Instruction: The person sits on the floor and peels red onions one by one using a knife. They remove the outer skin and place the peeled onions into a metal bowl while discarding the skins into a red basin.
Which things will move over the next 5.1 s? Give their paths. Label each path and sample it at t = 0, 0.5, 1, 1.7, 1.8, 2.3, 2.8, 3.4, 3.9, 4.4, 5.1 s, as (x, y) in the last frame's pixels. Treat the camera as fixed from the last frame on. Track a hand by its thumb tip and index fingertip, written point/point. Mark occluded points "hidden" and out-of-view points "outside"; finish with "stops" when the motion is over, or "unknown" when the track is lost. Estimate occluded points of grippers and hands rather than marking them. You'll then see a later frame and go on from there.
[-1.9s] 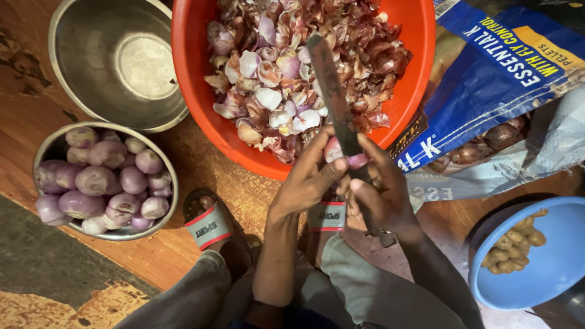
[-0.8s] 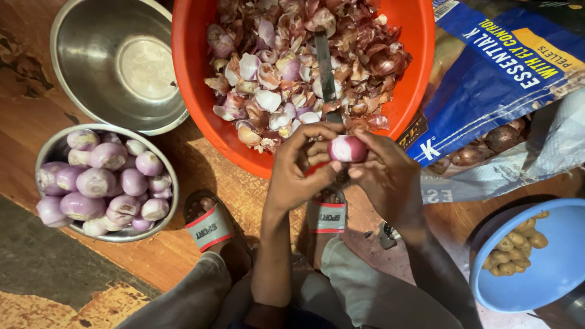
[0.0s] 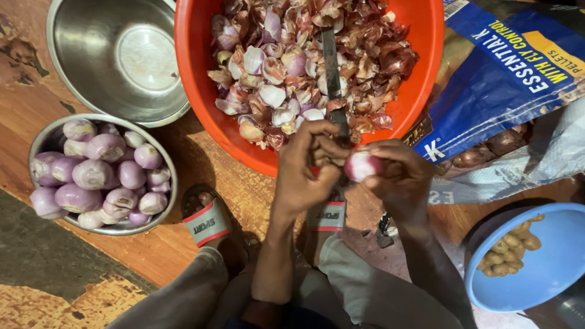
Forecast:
partly peeled purple onion: (364, 166) (369, 157) (367, 162) (373, 162) (383, 155) (373, 154) (367, 159) (371, 155) (368, 153) (368, 152) (373, 164)
left hand: (336, 166)/(336, 125) (355, 176)/(356, 138) (354, 178)/(357, 143) (330, 153)/(340, 136) (315, 144)/(321, 122) (360, 173)/(360, 135) (365, 173)/(358, 138) (352, 159)/(351, 146) (323, 154)/(328, 113) (358, 171)/(355, 129) (338, 160)/(351, 142)
right hand: (358, 179)/(374, 152) (367, 183)/(383, 147) (362, 185)/(380, 156) (384, 162)/(378, 138) (409, 156)/(384, 135) (376, 165)/(385, 137) (375, 175)/(379, 146) (358, 168)/(369, 130) (393, 149)/(365, 132) (373, 159)/(366, 131) (383, 173)/(367, 137)

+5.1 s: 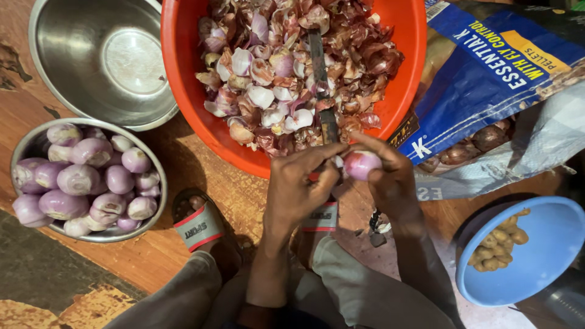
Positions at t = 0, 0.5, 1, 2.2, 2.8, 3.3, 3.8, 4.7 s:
partly peeled purple onion: (362, 164) (368, 157) (369, 168) (364, 155) (364, 145) (357, 155) (368, 157) (242, 154)
left hand: (328, 162)/(340, 144) (364, 187)/(357, 144) (351, 181)/(356, 164) (314, 146)/(321, 130) (328, 149)/(325, 125) (348, 177)/(345, 141) (337, 163)/(347, 143) (296, 126)/(300, 108)
right hand: (372, 174)/(355, 138) (380, 165)/(371, 138) (371, 190)/(366, 151) (391, 156)/(363, 140) (383, 153)/(368, 126) (349, 177)/(371, 141) (367, 176)/(375, 142) (248, 182)/(232, 141)

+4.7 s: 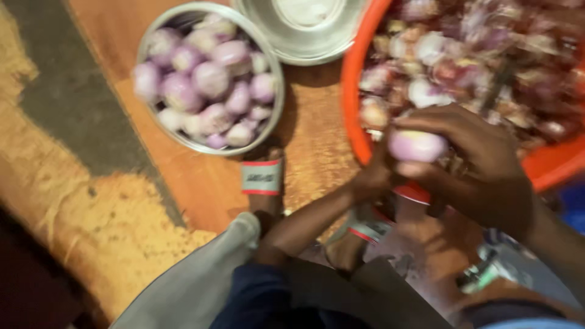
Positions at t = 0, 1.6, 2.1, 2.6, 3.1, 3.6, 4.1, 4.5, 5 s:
long kitchen knife: (484, 110) (484, 110) (484, 110) (484, 110) (484, 110) (484, 110) (484, 110) (484, 110) (478, 139)
unpeeled copper-red onion: hidden hidden hidden hidden hidden hidden outside (513, 213) (467, 180)
right hand: (410, 176)/(409, 127) (407, 177)/(428, 155) (424, 263)/(440, 249) (481, 287)/(499, 267) outside (547, 177)/(573, 171) outside (495, 207)/(509, 175) (453, 182)/(496, 164)

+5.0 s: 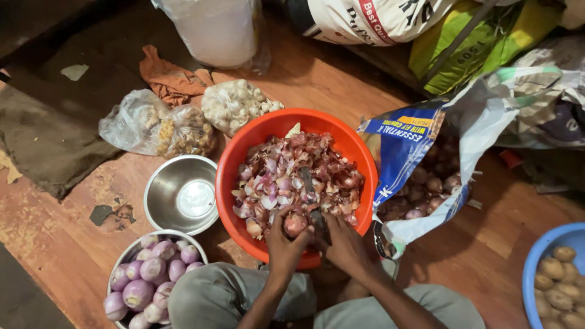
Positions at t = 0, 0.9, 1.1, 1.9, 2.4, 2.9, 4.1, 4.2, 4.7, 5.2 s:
long kitchen knife: (314, 208) (332, 201) (330, 205) (332, 210) (332, 213) (337, 205) (340, 211) (333, 219) (327, 216) (328, 229)
unpeeled copper-red onion: (295, 223) (302, 218) (304, 207) (302, 214) (300, 214) (318, 220) (321, 230) (316, 241) (313, 237) (305, 235)
left hand: (309, 229)/(297, 210) (298, 210)/(305, 212) (296, 196)/(307, 207) (299, 207)/(303, 203) (297, 207)/(300, 205) (303, 212)/(316, 209) (303, 211)/(320, 205) (299, 213)/(323, 215) (292, 214)/(313, 218) (294, 218)/(312, 220)
right hand: (315, 234)/(325, 211) (329, 227)/(329, 207) (327, 229)/(332, 195) (331, 230)/(320, 206) (329, 229)/(337, 193) (319, 233)/(336, 199) (328, 238)/(337, 203) (325, 244)/(332, 211) (326, 238)/(328, 212) (321, 256)/(328, 217)

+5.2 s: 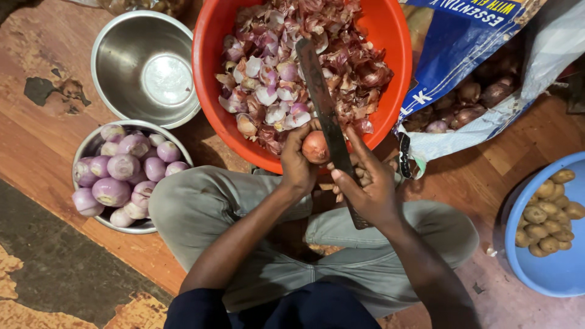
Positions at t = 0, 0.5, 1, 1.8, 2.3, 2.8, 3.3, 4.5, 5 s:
long kitchen knife: (333, 135) (332, 142) (326, 149) (337, 143) (325, 155) (333, 149) (331, 151) (308, 139) (313, 131)
unpeeled copper-red onion: (316, 147) (311, 145) (305, 144) (331, 157) (313, 151) (332, 162) (331, 160) (301, 134) (316, 146)
left hand: (303, 125)/(326, 130) (297, 123)/(319, 132) (286, 122)/(318, 137) (310, 126)/(338, 132) (291, 126)/(318, 132) (304, 123)/(330, 126) (303, 120)/(331, 132) (285, 116)/(307, 124) (304, 118)/(320, 135)
right hand: (336, 174)/(351, 128) (334, 179)/(343, 138) (329, 186)/(338, 144) (341, 181)/(351, 133) (328, 187)/(336, 145) (334, 183)/(342, 140) (334, 180)/(341, 138) (328, 182)/(321, 186) (329, 173)/(317, 172)

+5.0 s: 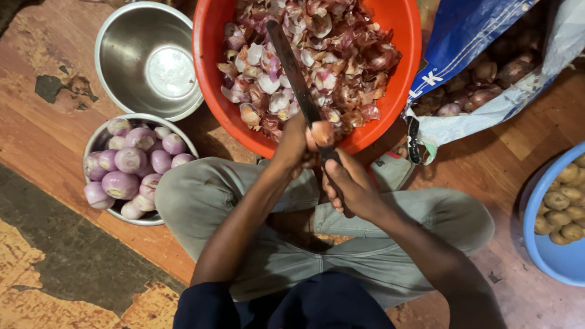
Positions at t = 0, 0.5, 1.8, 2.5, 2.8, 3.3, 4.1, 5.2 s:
long kitchen knife: (313, 119) (343, 92) (379, 92) (363, 96) (351, 99) (352, 99) (328, 106) (339, 111)
unpeeled copper-red onion: (317, 135) (311, 112) (331, 117) (341, 120) (333, 116) (338, 125) (329, 134) (332, 137)
left hand: (304, 106)/(321, 123) (294, 95)/(311, 102) (348, 146)/(344, 87) (341, 141)/(343, 96) (334, 135)/(337, 93) (342, 144)/(343, 103) (331, 156)/(334, 119) (348, 158)/(335, 122)
right hand: (330, 163)/(318, 162) (342, 141)/(347, 121) (378, 140)/(377, 121) (363, 152)/(363, 137) (351, 158)/(353, 144) (349, 157)/(349, 153) (350, 163)/(340, 157) (345, 158)/(343, 154)

